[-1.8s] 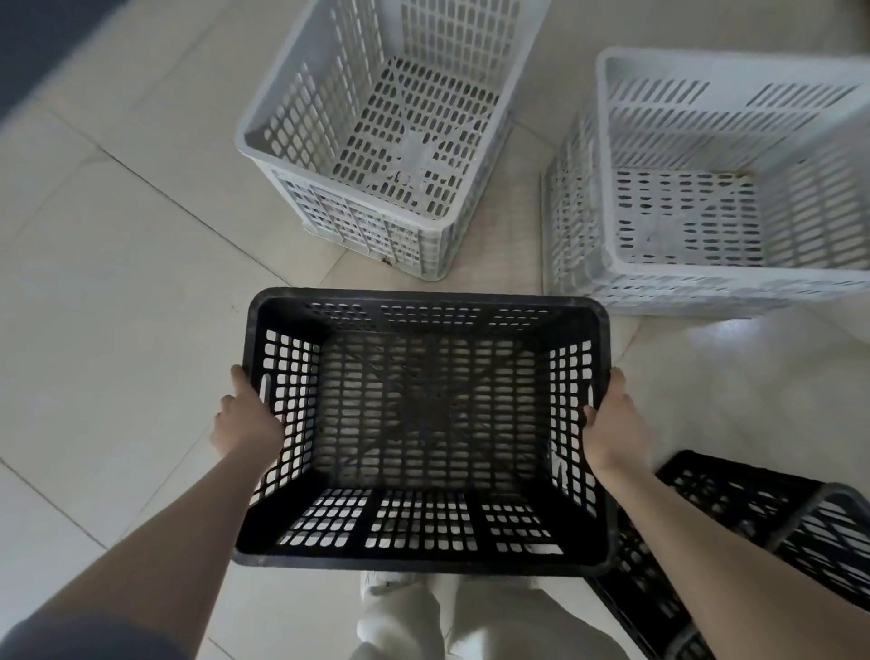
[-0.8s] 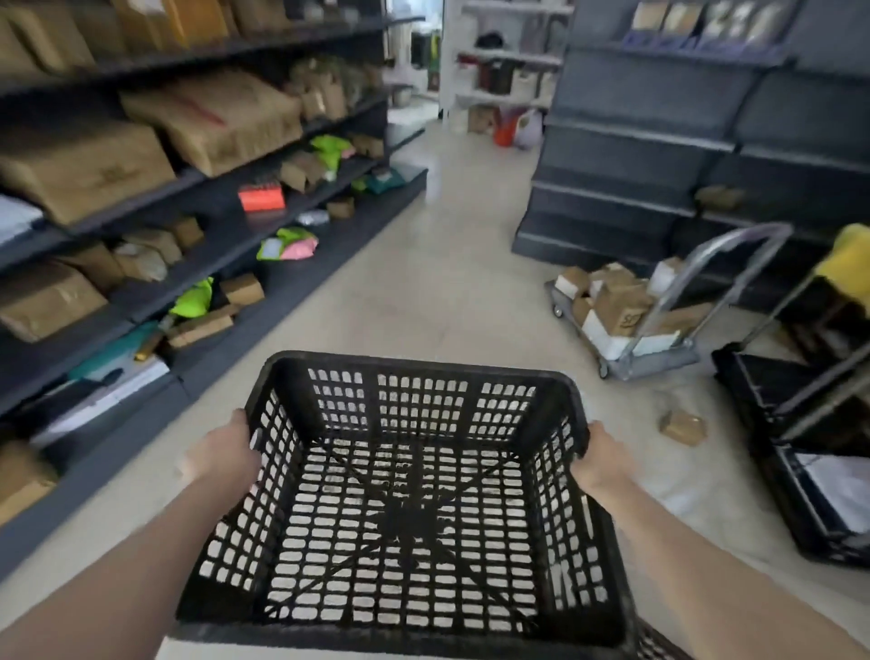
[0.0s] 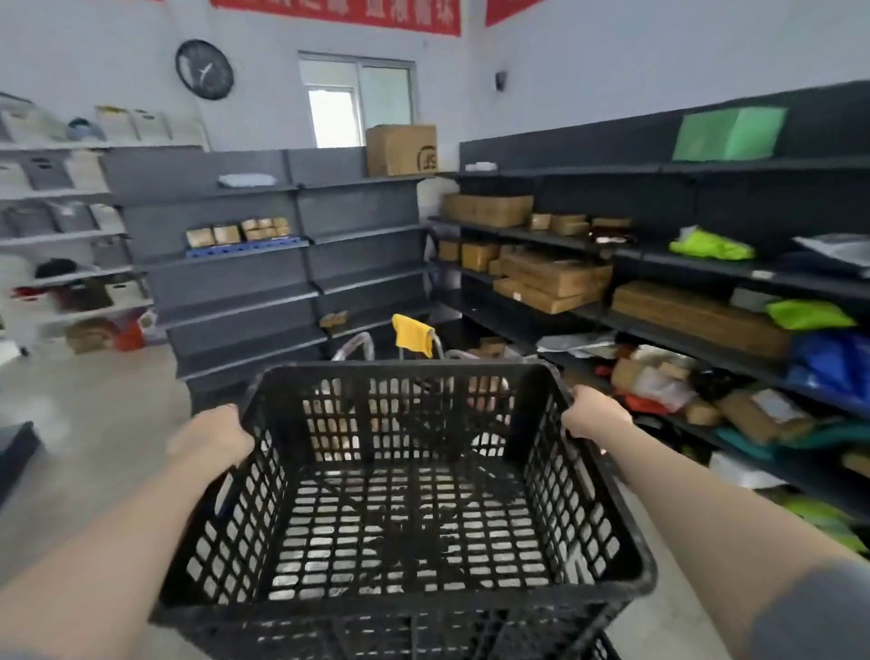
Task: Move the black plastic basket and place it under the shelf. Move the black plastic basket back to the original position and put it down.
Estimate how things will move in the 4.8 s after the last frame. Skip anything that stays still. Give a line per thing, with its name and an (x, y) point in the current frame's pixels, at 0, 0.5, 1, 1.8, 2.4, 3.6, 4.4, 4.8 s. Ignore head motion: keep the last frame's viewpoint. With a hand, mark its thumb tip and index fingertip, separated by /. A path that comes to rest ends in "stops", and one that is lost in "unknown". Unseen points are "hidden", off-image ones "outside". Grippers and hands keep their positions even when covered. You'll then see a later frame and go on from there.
black plastic basket: (411, 510) (712, 527) outside outside outside outside outside outside
left hand: (237, 439)/(235, 436) (588, 396)/(581, 386) (768, 389)/(764, 379) (845, 506)/(846, 495) (835, 567)/(839, 559) (843, 574)/(834, 562) (831, 344)/(806, 338) (704, 354)/(667, 337)
right hand: (569, 415)/(571, 405) outside outside outside outside outside outside (826, 343)/(820, 334)

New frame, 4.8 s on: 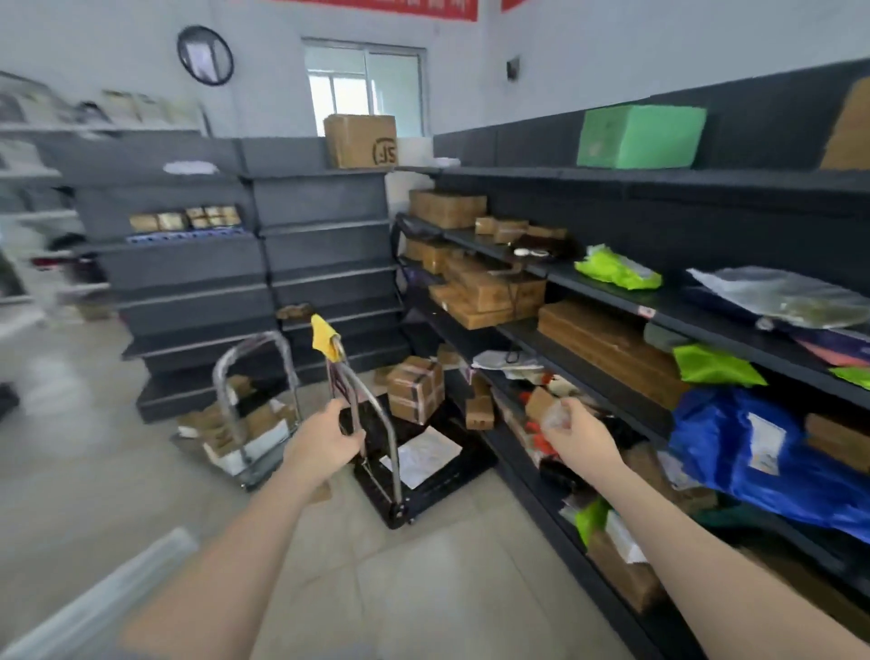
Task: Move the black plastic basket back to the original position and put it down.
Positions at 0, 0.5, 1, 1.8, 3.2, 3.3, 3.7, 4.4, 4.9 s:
black plastic basket: hidden outside outside outside (266, 606) (264, 565) (295, 481) outside outside
left hand: (365, 424)/(345, 396) (115, 512)/(96, 474) (152, 597)/(140, 558) outside (192, 575)/(202, 531) (188, 527)/(201, 488) (224, 396)/(242, 351) (584, 477)/(604, 445) (720, 573)/(737, 549)
right hand: (543, 426)/(559, 410) (320, 504)/(353, 467) (306, 567)/(328, 527) outside (396, 606)/(407, 588) (401, 568)/(416, 545) (489, 496)/(515, 470) outside outside

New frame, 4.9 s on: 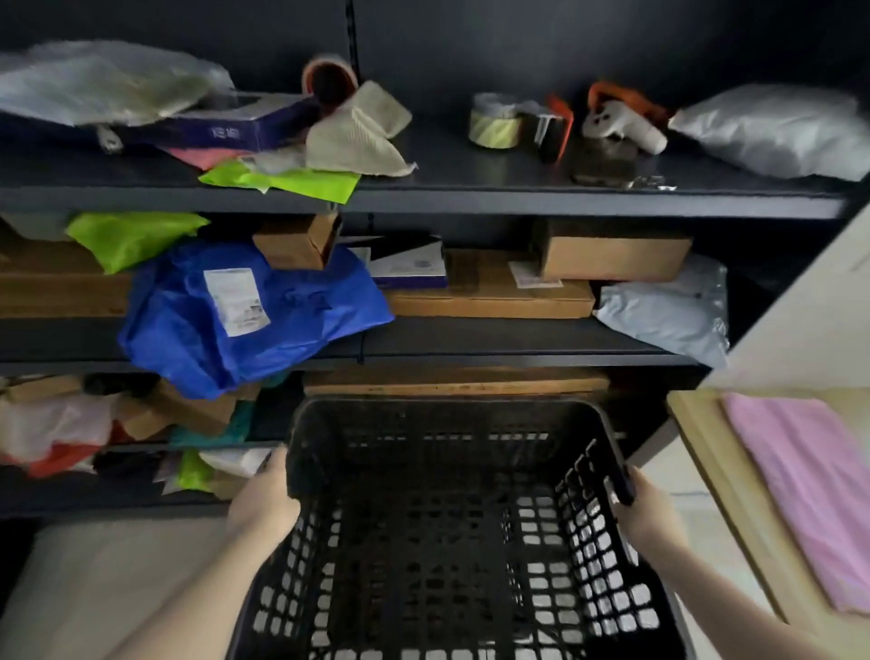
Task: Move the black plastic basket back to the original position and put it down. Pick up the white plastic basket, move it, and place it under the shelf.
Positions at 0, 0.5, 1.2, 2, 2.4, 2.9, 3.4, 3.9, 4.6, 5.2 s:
black plastic basket: (455, 538) (444, 520) (444, 519) (442, 521) (413, 522) (413, 522) hidden hidden hidden hidden
left hand: (281, 491)/(282, 444) (322, 515)/(319, 478) (330, 522)/(330, 490) (341, 520)/(336, 479) (329, 487)/(316, 450) (118, 462)/(64, 433) unknown
right hand: (623, 506)/(619, 475) (563, 513)/(561, 496) (554, 522)/(552, 505) (543, 526)/(545, 497) (502, 478)/(510, 449) (275, 389)/(280, 345) outside unknown

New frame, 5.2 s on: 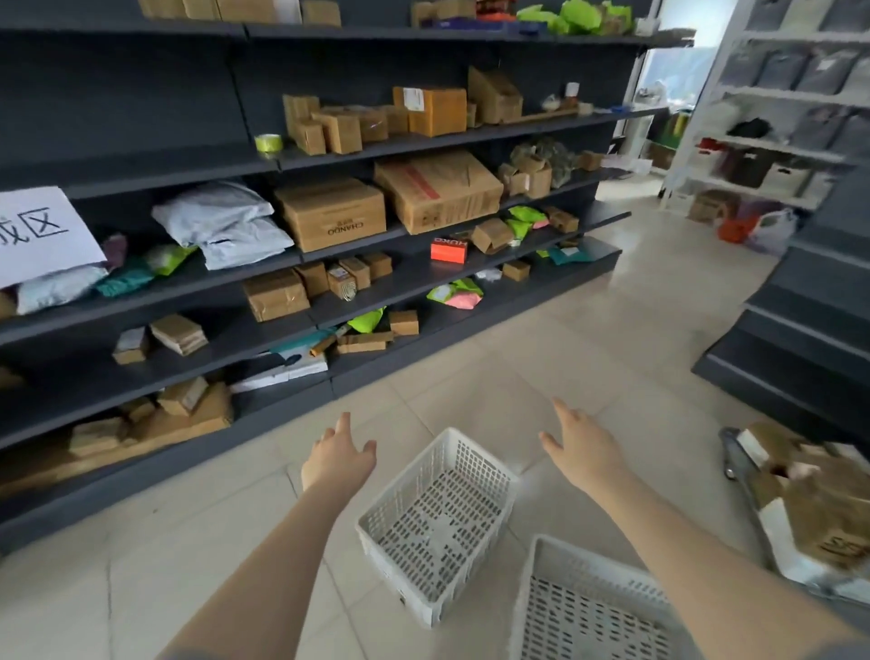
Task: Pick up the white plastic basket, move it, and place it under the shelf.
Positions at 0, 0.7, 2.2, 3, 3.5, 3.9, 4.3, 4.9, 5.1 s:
white plastic basket: (438, 521) (438, 521) (424, 508) (422, 411) (515, 342) (806, 491) hidden hidden hidden
left hand: (368, 437)/(344, 407) (374, 459)/(347, 459) (350, 535)/(346, 536) (328, 399)/(323, 399) (427, 250)/(419, 262) (664, 271)/(645, 283) outside unknown
right hand: (543, 429)/(558, 393) (476, 408)/(480, 396) (488, 476)/(491, 473) (519, 391)/(524, 389) (696, 367)/(697, 372) outside unknown

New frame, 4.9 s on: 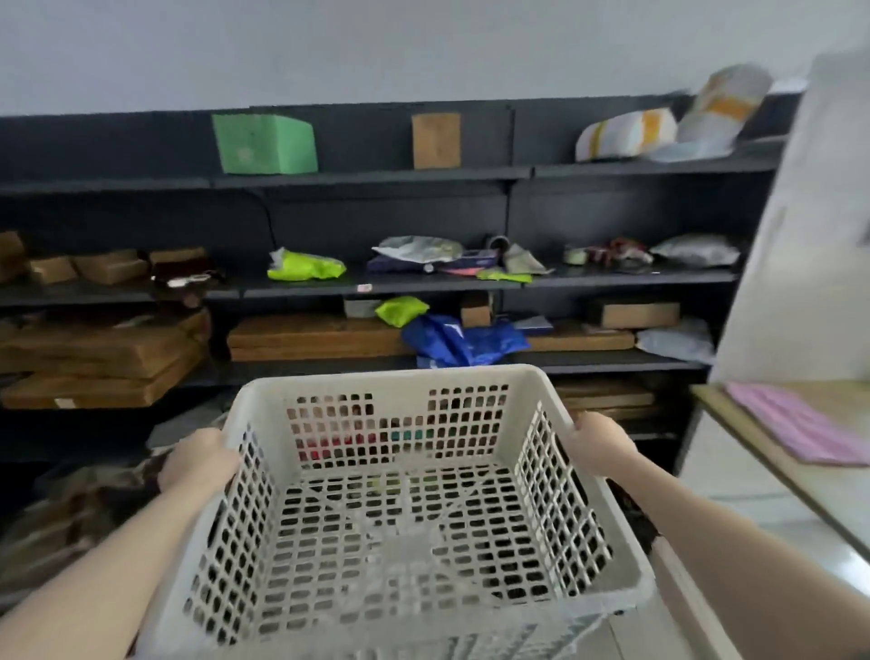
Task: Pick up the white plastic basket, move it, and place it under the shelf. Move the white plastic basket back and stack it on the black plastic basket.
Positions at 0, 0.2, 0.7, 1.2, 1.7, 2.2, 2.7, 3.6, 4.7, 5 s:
white plastic basket: (405, 524) (495, 478) (586, 434) (580, 432) (581, 452) (582, 455) (587, 454) (575, 452) (575, 452) hidden
left hand: (224, 453)/(225, 461) (363, 404)/(361, 412) (482, 374)/(481, 378) (495, 385)/(494, 387) (502, 405)/(496, 407) (501, 408)/(499, 408) (504, 407)/(500, 408) (506, 379)/(490, 370) (426, 436)/(389, 438) outside
right hand: (567, 431)/(574, 445) (652, 418)/(657, 429) (711, 379)/(709, 389) (673, 383)/(673, 382) (666, 402)/(663, 400) (665, 408)/(661, 405) (668, 407)/(662, 401) (643, 370)/(646, 359) (523, 347)/(511, 329) (399, 517)/(377, 482)

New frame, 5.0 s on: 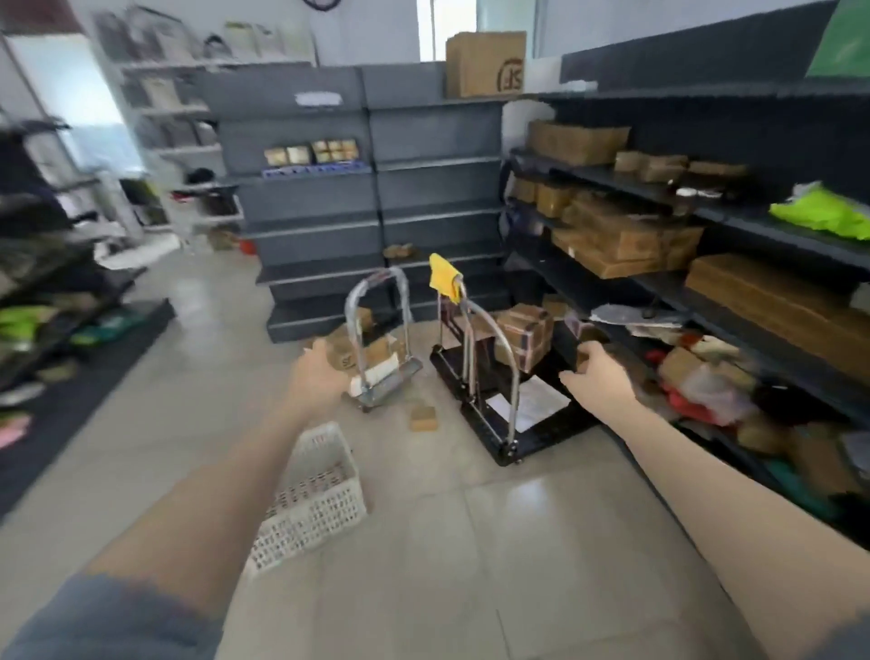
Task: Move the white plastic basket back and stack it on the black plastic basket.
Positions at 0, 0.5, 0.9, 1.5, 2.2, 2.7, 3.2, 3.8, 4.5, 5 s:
white plastic basket: (310, 497) (310, 497) (310, 497) (310, 497) (310, 497) (289, 490) (289, 487) (272, 366) (361, 245) (537, 270)
left hand: (350, 374)/(337, 355) (173, 377)/(149, 373) (145, 348)/(120, 347) (146, 368)/(127, 372) (213, 472)/(196, 472) (220, 500)/(200, 497) (211, 501)/(206, 501) (188, 353)/(185, 358) (282, 187)/(281, 191) (474, 181)/(466, 182)
right hand: (561, 374)/(577, 352) (354, 339)/(368, 325) (268, 316)/(277, 304) (245, 338)/(255, 326) (304, 428)/(319, 417) (333, 453)/(345, 442) (343, 441)/(347, 438) (336, 330)/(341, 332) (445, 208)/(447, 205) (647, 240)/(641, 241)

